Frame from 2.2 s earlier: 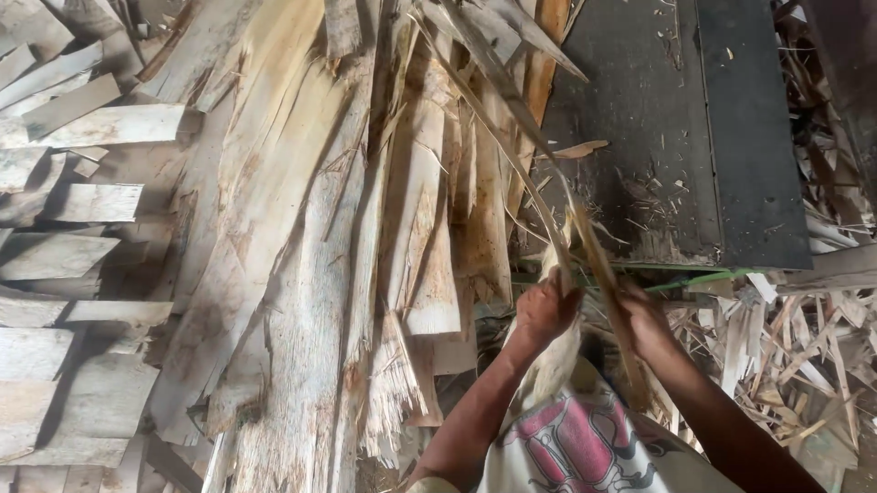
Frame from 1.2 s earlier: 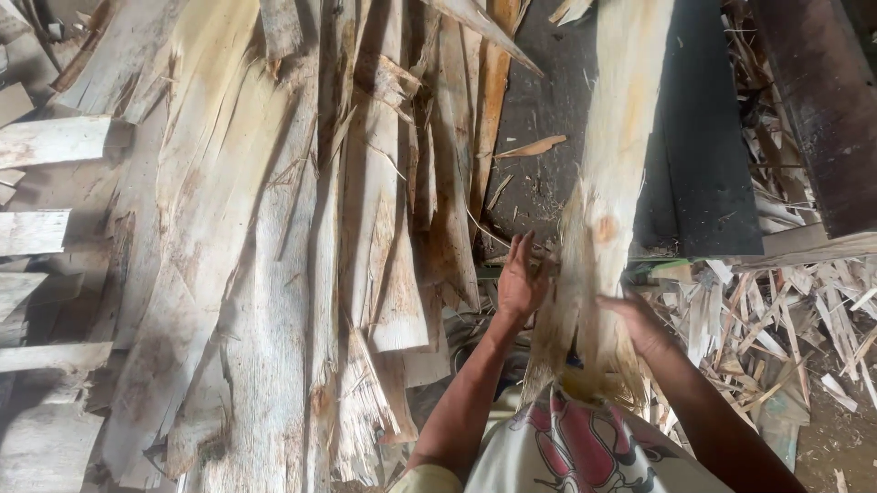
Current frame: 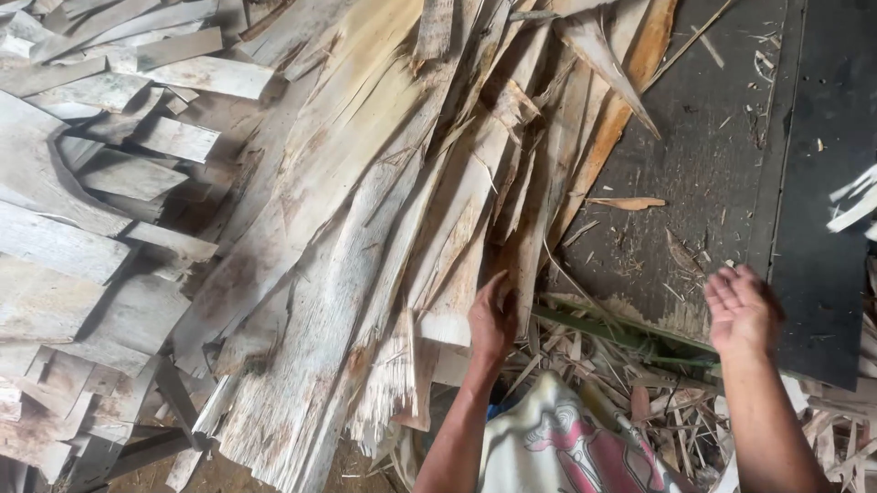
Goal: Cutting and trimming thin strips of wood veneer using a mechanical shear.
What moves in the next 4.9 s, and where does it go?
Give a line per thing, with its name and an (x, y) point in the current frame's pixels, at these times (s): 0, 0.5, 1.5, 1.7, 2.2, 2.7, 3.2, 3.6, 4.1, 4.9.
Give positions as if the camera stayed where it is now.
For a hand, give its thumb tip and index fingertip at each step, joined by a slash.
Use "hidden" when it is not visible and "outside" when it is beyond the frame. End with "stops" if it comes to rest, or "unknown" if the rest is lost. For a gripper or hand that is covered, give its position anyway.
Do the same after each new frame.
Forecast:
ragged split veneer strip with a knot: (856, 199) (856, 199) (856, 199) outside (819, 69) hidden hidden hidden hidden hidden
pointed triangular veneer piece: (603, 62) (603, 62) (603, 62) (603, 62) (603, 62) (638, 43) (656, 13) (654, 40) (625, 17) (625, 17)
left hand: (516, 296)/(509, 278) (483, 293)/(449, 259) (445, 292)/(428, 281) (456, 266)/(450, 236) (645, 200)/(626, 170) (657, 211)/(638, 176) (661, 193)/(650, 156) (532, 231)/(535, 205) (497, 246)/(486, 204) (501, 221)/(493, 196)
right hand: (746, 276)/(742, 269) (609, 289)/(607, 282) (790, 157)/(814, 170) (832, 144)/(835, 165) (836, 115)/(834, 129) (611, 142)/(630, 121) (645, 106)/(645, 118) (703, 139)/(705, 144) (583, 205)/(602, 193) (521, 120)/(549, 90)

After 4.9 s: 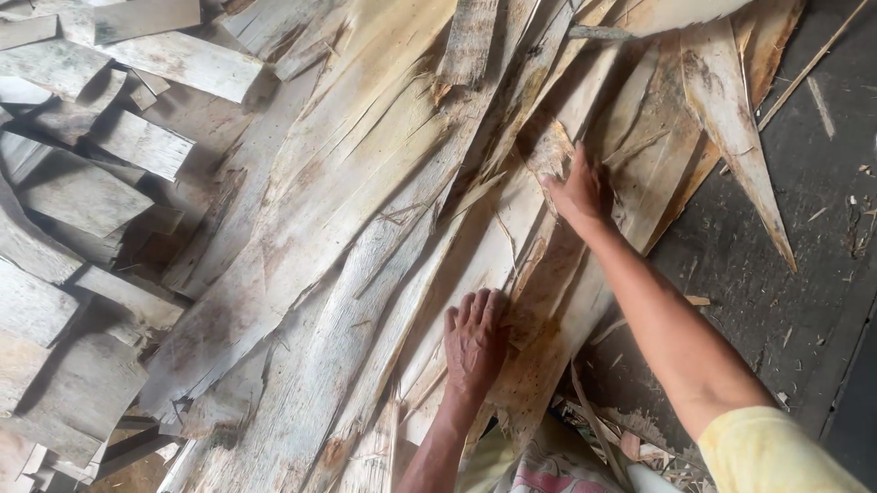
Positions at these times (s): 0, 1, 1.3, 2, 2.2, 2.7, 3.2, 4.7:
wide yellowish veneer sheet: (322, 185) (322, 185) (322, 185) (300, 199) (293, 196) (273, 271) (295, 191) hidden
wide grey-white veneer sheet: (363, 288) (363, 288) (363, 288) (495, 222) (517, 243) (428, 345) stops
long pale veneer strip with brown stain: hidden hidden hidden (367, 238) (367, 238) (479, 242) (604, 298) (838, 476)
left hand: (500, 323)/(493, 290) (393, 295)/(353, 277) (297, 294)/(270, 262) (256, 305)/(258, 293) (218, 342)/(228, 327) (131, 461)/(157, 458) (231, 146)/(232, 156) (616, 220)/(615, 188)
right hand: (545, 177)/(586, 141) (445, 235)/(447, 218) (420, 204)/(452, 190) (547, 219)/(557, 212) (570, 247)/(597, 225) (422, 333)/(431, 326) (662, 180)/(655, 185) outside

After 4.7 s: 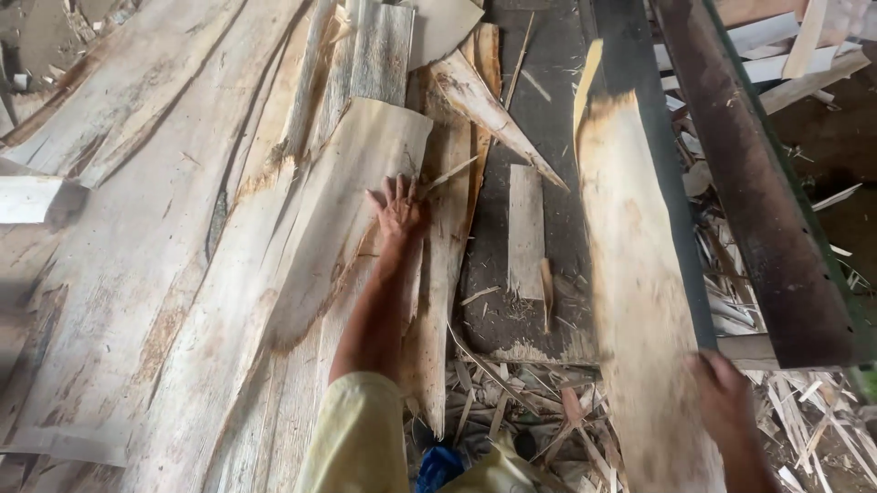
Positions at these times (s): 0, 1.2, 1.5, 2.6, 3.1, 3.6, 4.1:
long pale veneer strip with brown stain: (641, 294) (636, 292) (632, 307) (590, 279) (620, 286) (703, 242) (701, 214)
green shear blade lever with black handle: (767, 192) (767, 192) (767, 192) (787, 210) (757, 217) (768, 211) (774, 217)
left hand: (427, 199)/(415, 176) (606, 410)/(599, 386) (580, 406)/(577, 389) (528, 398)/(529, 385) (545, 419)/(547, 399) (655, 360)/(649, 347) (654, 322)/(650, 313)
right hand: (689, 359)/(687, 355) (616, 425)/(620, 391) (614, 432)/(603, 406) outside (849, 464)/(831, 408) (861, 456)/(839, 423) (864, 465)/(848, 418)

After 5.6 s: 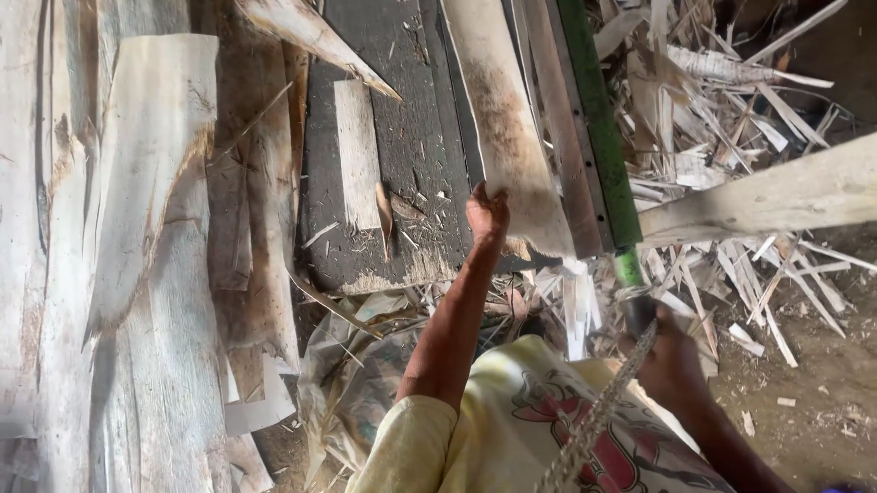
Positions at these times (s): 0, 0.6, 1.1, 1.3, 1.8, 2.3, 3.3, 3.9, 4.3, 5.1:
long pale veneer strip with brown stain: (496, 96) (409, 127) (392, 148) (396, 150) (382, 161) (372, 203) (265, 235) (323, 179) (322, 188) (392, 115)
green shear blade lever with black handle: (592, 130) (567, 147) (575, 123) (576, 124) (575, 115) (576, 121) (583, 108) (597, 124) (554, 128) (582, 117)
left hand: (501, 190)/(496, 182) (444, 228)/(438, 223) (390, 287)/(360, 272) (445, 267)/(391, 236) (369, 295)/(368, 257) (352, 300)/(368, 300) (256, 260)/(243, 257) (267, 195)/(261, 184) (296, 212)/(288, 202) (408, 176)/(410, 182)
right hand: (621, 336)/(635, 305) (595, 332)/(612, 308) (604, 327)/(623, 307) (598, 323)/(627, 302) (617, 334)/(628, 301) (602, 326)/(624, 308) (611, 324)/(630, 303) (626, 342)/(640, 320) (576, 319)/(591, 305) (602, 316)/(619, 304)

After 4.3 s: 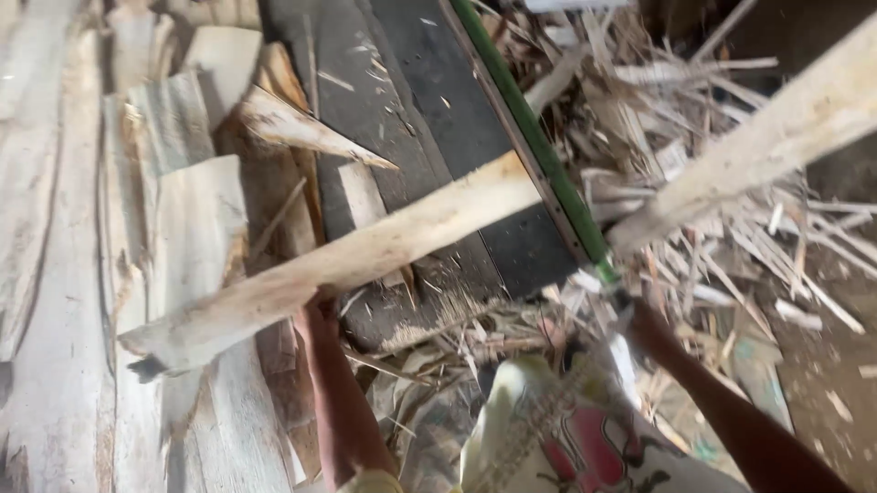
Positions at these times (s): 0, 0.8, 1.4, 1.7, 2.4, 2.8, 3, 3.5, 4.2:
long pale veneer strip with brown stain: (343, 263) (390, 181) (384, 168) (392, 190) (483, 181) (473, 151) (471, 142) (476, 142) (480, 146)
green shear blade lever with black handle: (534, 151) (552, 136) (546, 142) (556, 125) (560, 118) (540, 130) (540, 132) (543, 136) (547, 133)
left hand: (325, 291)/(316, 284) (417, 229)/(420, 234) (373, 294)/(336, 291) (375, 298)/(367, 297) (500, 261)/(473, 230) (499, 236)/(473, 208) (498, 230)/(472, 203) (504, 222)/(472, 198) (506, 221)/(474, 197)
right hand: (615, 318)/(625, 301) (635, 306)/(649, 290) (634, 306)/(649, 299) (639, 299)/(652, 284) (651, 300)/(649, 282) (646, 310)/(645, 282) (634, 315)/(648, 283) (637, 309)/(653, 287) (651, 316)/(660, 292)

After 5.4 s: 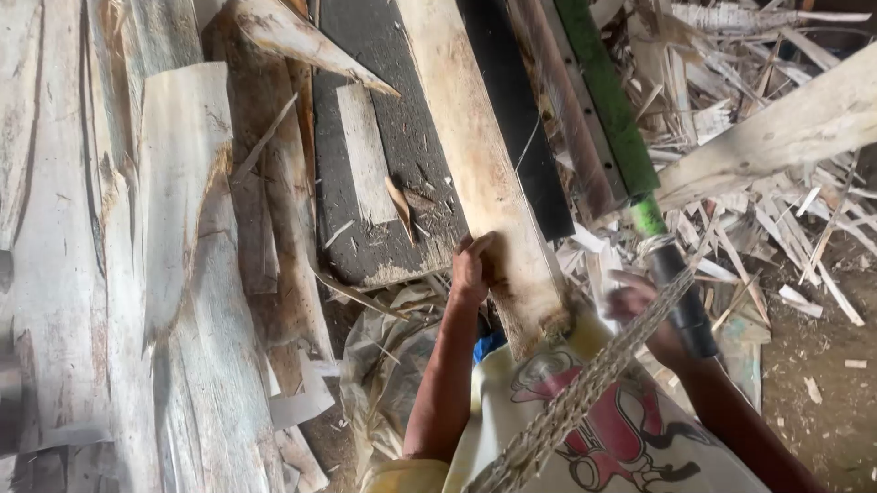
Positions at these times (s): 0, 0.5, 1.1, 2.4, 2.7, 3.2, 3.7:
long pale veneer strip with brown stain: (473, 144) (480, 166) (433, 159) (362, 200) (355, 204) (349, 203) (377, 214)
green shear blade lever with black handle: (596, 96) (596, 96) (596, 96) (596, 74) (583, 89) (583, 97) (567, 49)
left hand: (491, 237)/(490, 231) (507, 263)/(509, 256) (468, 241)/(469, 236) (430, 179)/(419, 180) (434, 177)/(437, 180) (432, 185)/(431, 186) (440, 248)/(439, 250)
right hand: (627, 299)/(612, 280) (548, 262)/(545, 254) (610, 283)/(615, 274) (657, 292)/(658, 267) (653, 289)/(673, 251) (632, 290)/(639, 289) (615, 328)/(612, 318)

